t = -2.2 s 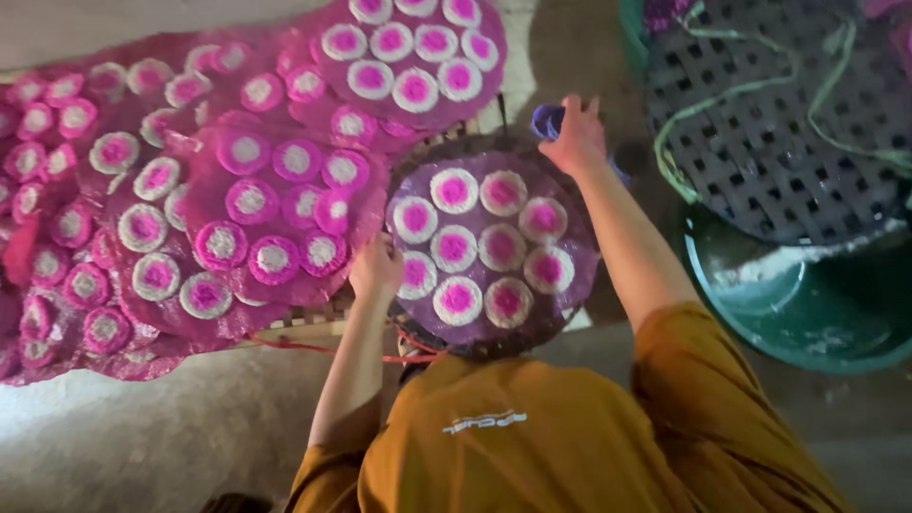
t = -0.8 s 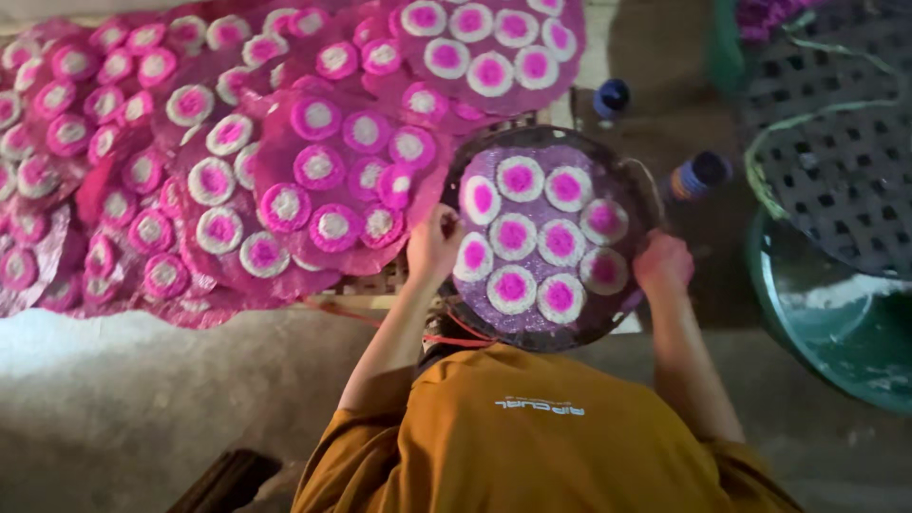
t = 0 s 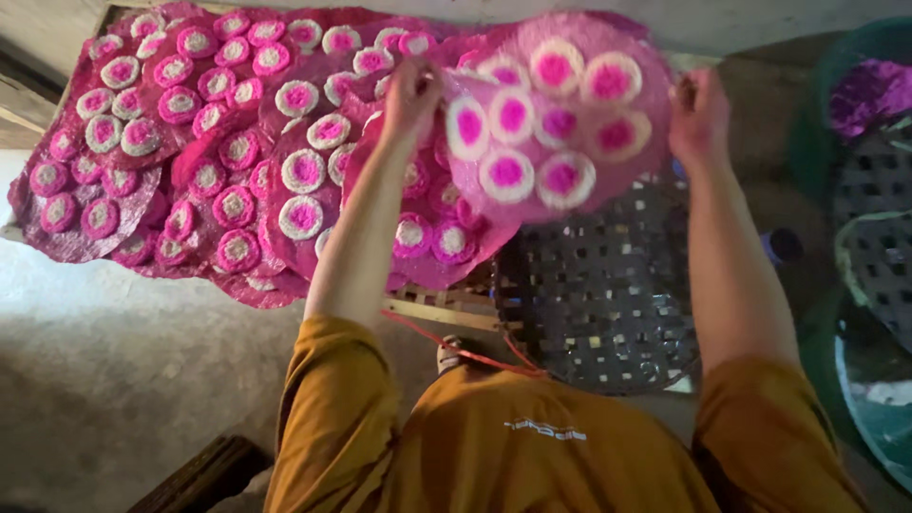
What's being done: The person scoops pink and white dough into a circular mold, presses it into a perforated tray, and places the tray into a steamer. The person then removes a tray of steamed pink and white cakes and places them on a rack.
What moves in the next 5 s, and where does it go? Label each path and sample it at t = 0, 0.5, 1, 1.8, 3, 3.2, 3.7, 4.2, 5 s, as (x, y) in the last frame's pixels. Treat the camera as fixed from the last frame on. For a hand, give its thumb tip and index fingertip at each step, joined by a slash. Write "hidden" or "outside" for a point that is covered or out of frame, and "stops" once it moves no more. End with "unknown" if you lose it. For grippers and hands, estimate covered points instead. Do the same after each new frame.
pink mesh sheet of white-rimmed cakes: (553, 121) (485, 64) stops
black woven tray with red string: (606, 278) (606, 278) (606, 278) (579, 292) outside outside outside outside outside
left hand: (442, 80)/(441, 69) (486, 215)/(480, 205) (510, 237)/(508, 217) (487, 326)/(479, 301) outside outside outside outside outside
right hand: (671, 91)/(686, 84) (627, 264)/(632, 251) (661, 322)/(663, 312) (663, 384)/(671, 375) outside outside outside outside outside

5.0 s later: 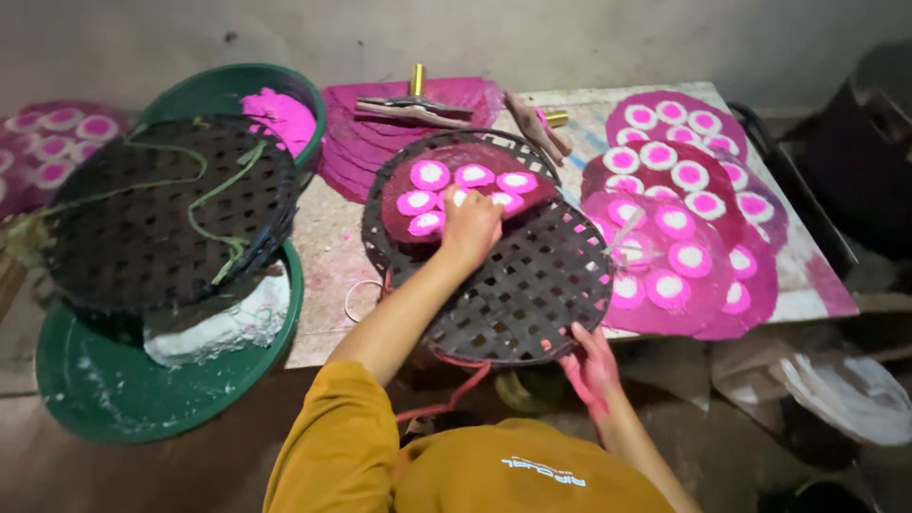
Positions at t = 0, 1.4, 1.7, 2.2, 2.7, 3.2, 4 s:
black woven tray with red string: (506, 278) (447, 218) stops
dark red mesh sheet of pink-rimmed cakes: (463, 192) (442, 209) stops
stack of blue cups: hidden hidden hidden hidden (111, 287) (23, 340) hidden
left hand: (495, 222)/(497, 213) (328, 401)/(321, 387) (58, 478)/(40, 463) outside (94, 306)/(36, 285) outside outside
right hand: (581, 329)/(584, 305) (545, 306)/(541, 286) (414, 345)/(404, 326) (278, 294)/(271, 281) (311, 276)/(309, 273) (63, 263)/(63, 261) (95, 226)/(103, 191)

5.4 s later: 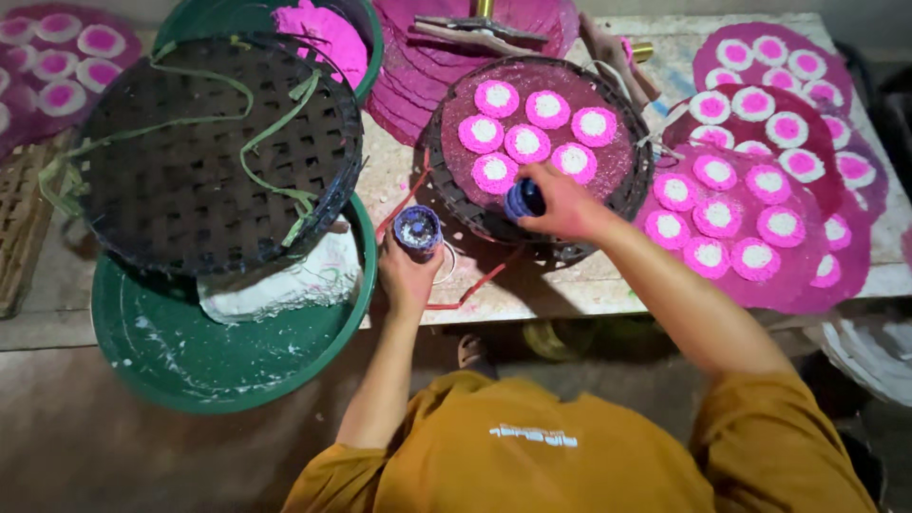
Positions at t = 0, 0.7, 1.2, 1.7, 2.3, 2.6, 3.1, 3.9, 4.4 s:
black woven tray with green string: (214, 154) (214, 154) (214, 154) (214, 154) (196, 173) (322, 115) (517, 142) (468, 139) (468, 139)
dark blue cup: (526, 198) (461, 76) (569, 49) (572, 86) (572, 86) (572, 86) hidden hidden hidden
stack of blue cups: (418, 232) (414, 205) (404, 207) (387, 204) stops
pink mesh sheet of pink-rimmed cakes: (724, 221) (724, 221) (724, 221) (724, 221) (724, 221) (724, 221) (724, 221) (691, 209) (683, 221)
left hand: (442, 248)/(398, 224) (437, 213)/(399, 189) (429, 213)/(391, 196) (438, 308)/(424, 285) (119, 301)/(101, 295) (267, 261)/(216, 236) (459, 215)/(430, 190) (632, 238)/(634, 215) (644, 221)/(622, 202)
right hand: (525, 228)/(521, 180) (453, 103)/(458, 53) (548, 73)/(572, 38) (395, 99)/(390, 83) (303, 113)/(311, 95) (494, 91)/(498, 64) (636, 147)/(640, 131) (829, 168)/(835, 162) (822, 191)/(823, 197)

